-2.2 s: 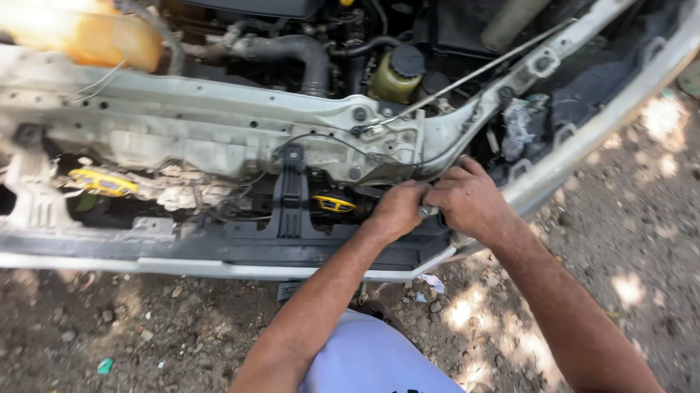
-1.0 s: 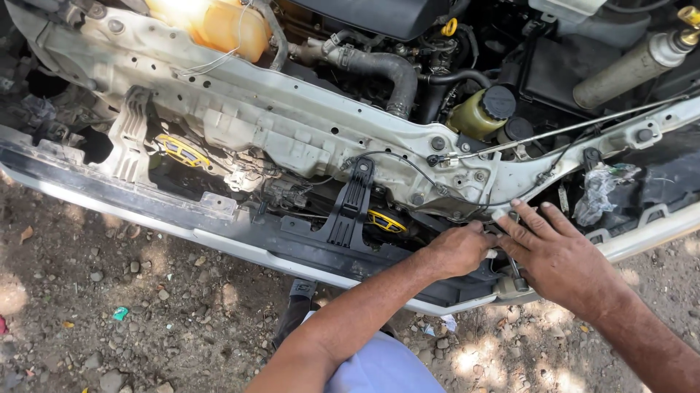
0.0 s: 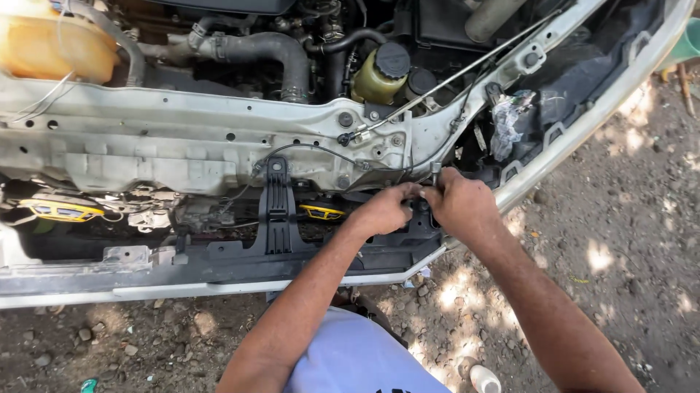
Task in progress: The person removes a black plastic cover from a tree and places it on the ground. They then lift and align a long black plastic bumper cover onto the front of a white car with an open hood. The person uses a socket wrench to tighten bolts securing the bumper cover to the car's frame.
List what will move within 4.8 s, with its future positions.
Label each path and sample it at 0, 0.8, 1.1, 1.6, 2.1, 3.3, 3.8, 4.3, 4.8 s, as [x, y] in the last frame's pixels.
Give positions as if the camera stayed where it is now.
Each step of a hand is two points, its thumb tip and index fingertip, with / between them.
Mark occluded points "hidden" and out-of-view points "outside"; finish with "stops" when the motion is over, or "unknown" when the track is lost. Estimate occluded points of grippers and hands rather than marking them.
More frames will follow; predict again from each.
metal three-way socket wrench: [435, 188] [434, 195] [437, 193] [434, 209] [446, 195] [443, 193] [434, 204] [435, 196] [433, 183]
left hand: [409, 210]/[421, 191] [421, 190]/[418, 188] [417, 203]/[420, 198] [416, 201]/[419, 194] [427, 219]/[432, 199] [424, 217]/[428, 202] stops
right hand: [427, 194]/[446, 191] [425, 206]/[450, 213] [428, 205]/[447, 217] [434, 217]/[438, 205] [429, 207]/[450, 210] [433, 202]/[446, 216] [430, 217]/[447, 207] [430, 203]/[448, 203] [428, 186]/[428, 165]

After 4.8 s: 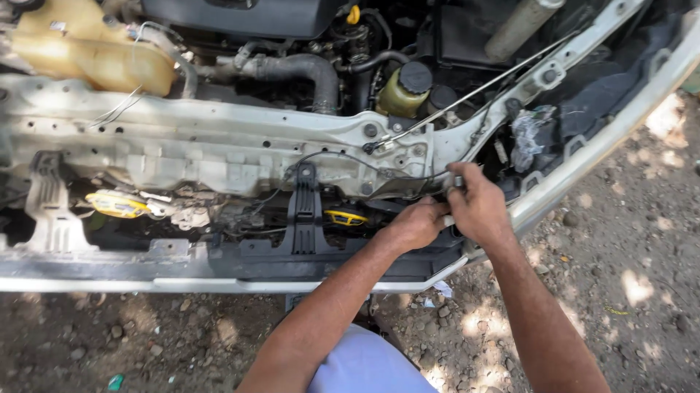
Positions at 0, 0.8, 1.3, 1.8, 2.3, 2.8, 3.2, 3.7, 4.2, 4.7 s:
metal three-way socket wrench: [455, 190] [465, 222] [458, 223] [453, 222] [454, 220] [476, 205] [346, 230] [321, 224] [314, 223] [315, 217]
bumper cover with black plastic top: [235, 265] [235, 265] [235, 265] [235, 265] [235, 265] [235, 265] [235, 265] [233, 261] [215, 264] [216, 258]
left hand: [445, 221]/[450, 211] [448, 219]/[456, 206] [447, 221]/[457, 209] [447, 222]/[458, 209] [446, 222]/[455, 208] [420, 237]/[420, 204] [300, 219]/[283, 188] [306, 197]/[295, 195] [312, 199]/[306, 205] [315, 199]/[309, 208]
right hand: [450, 193]/[450, 172] [480, 212]/[449, 193] [462, 226]/[456, 198] [458, 225]/[456, 205] [457, 224]/[462, 207] [471, 214]/[460, 192] [328, 233]/[335, 214] [309, 214]/[314, 204] [307, 214]/[320, 215] [309, 210]/[323, 213]

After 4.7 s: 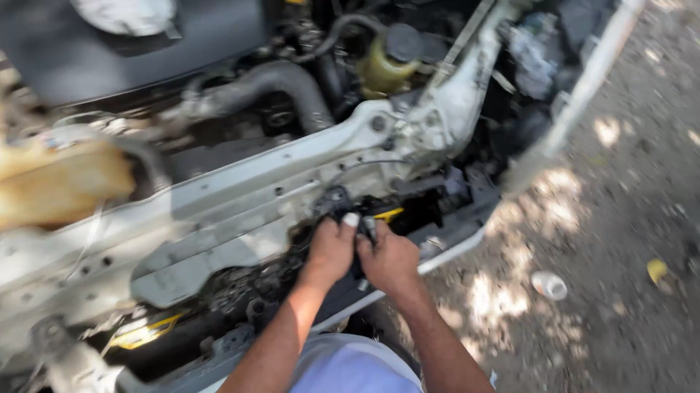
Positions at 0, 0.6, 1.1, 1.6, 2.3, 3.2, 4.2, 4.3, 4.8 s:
metal three-way socket wrench: [371, 242] [373, 249] [412, 288] [430, 282] [433, 279] [435, 274] [496, 220] [496, 215] [493, 234]
bumper cover with black plastic top: [287, 323] [301, 318] [292, 317] [291, 316] [296, 317] [293, 310] [318, 309] stops
left hand: [354, 221]/[349, 231] [348, 221]/[350, 235] [347, 220]/[347, 234] [347, 215]/[351, 229] [346, 216]/[347, 232] [341, 217]/[342, 228] [326, 220]/[327, 225] [328, 219]/[329, 226] [336, 214]/[333, 235]
right hand: [363, 239]/[374, 233] [363, 242]/[380, 243] [403, 278]/[402, 261] [438, 263]/[432, 274] [441, 261]/[429, 268] [453, 256]/[437, 271] [489, 214]/[478, 222] [490, 212]/[480, 218] [498, 214]/[484, 222]

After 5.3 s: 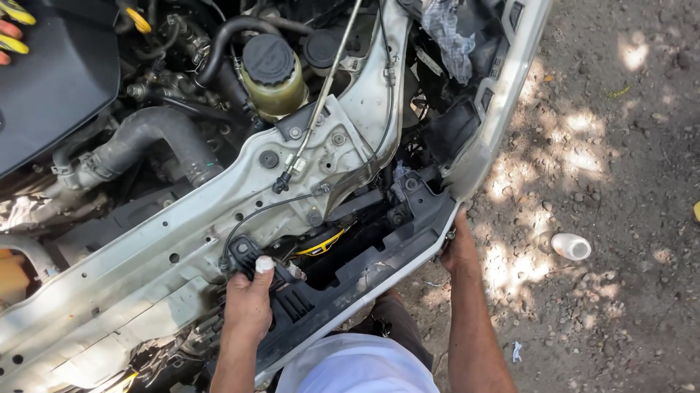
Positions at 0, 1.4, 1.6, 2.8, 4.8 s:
metal three-way socket wrench: [450, 236] [449, 238] [450, 238] hidden outside
bumper cover with black plastic top: [268, 355] [251, 368] [250, 368] hidden hidden
left hand: [262, 262]/[271, 275] [273, 257]/[276, 279] [278, 256]/[278, 281] [220, 298]/[207, 273] unknown

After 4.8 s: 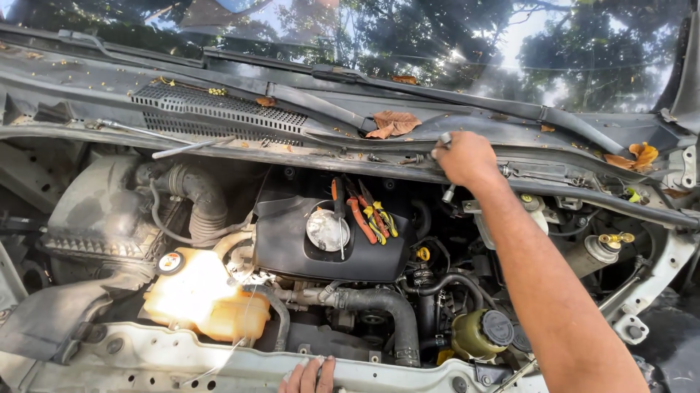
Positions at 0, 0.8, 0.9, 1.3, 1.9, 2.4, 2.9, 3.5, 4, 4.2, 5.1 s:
metal three-way socket wrench: [450, 166] outside outside outside outside outside outside outside outside outside outside
right hand: [434, 156]/[442, 150] outside outside outside outside outside outside outside outside outside outside

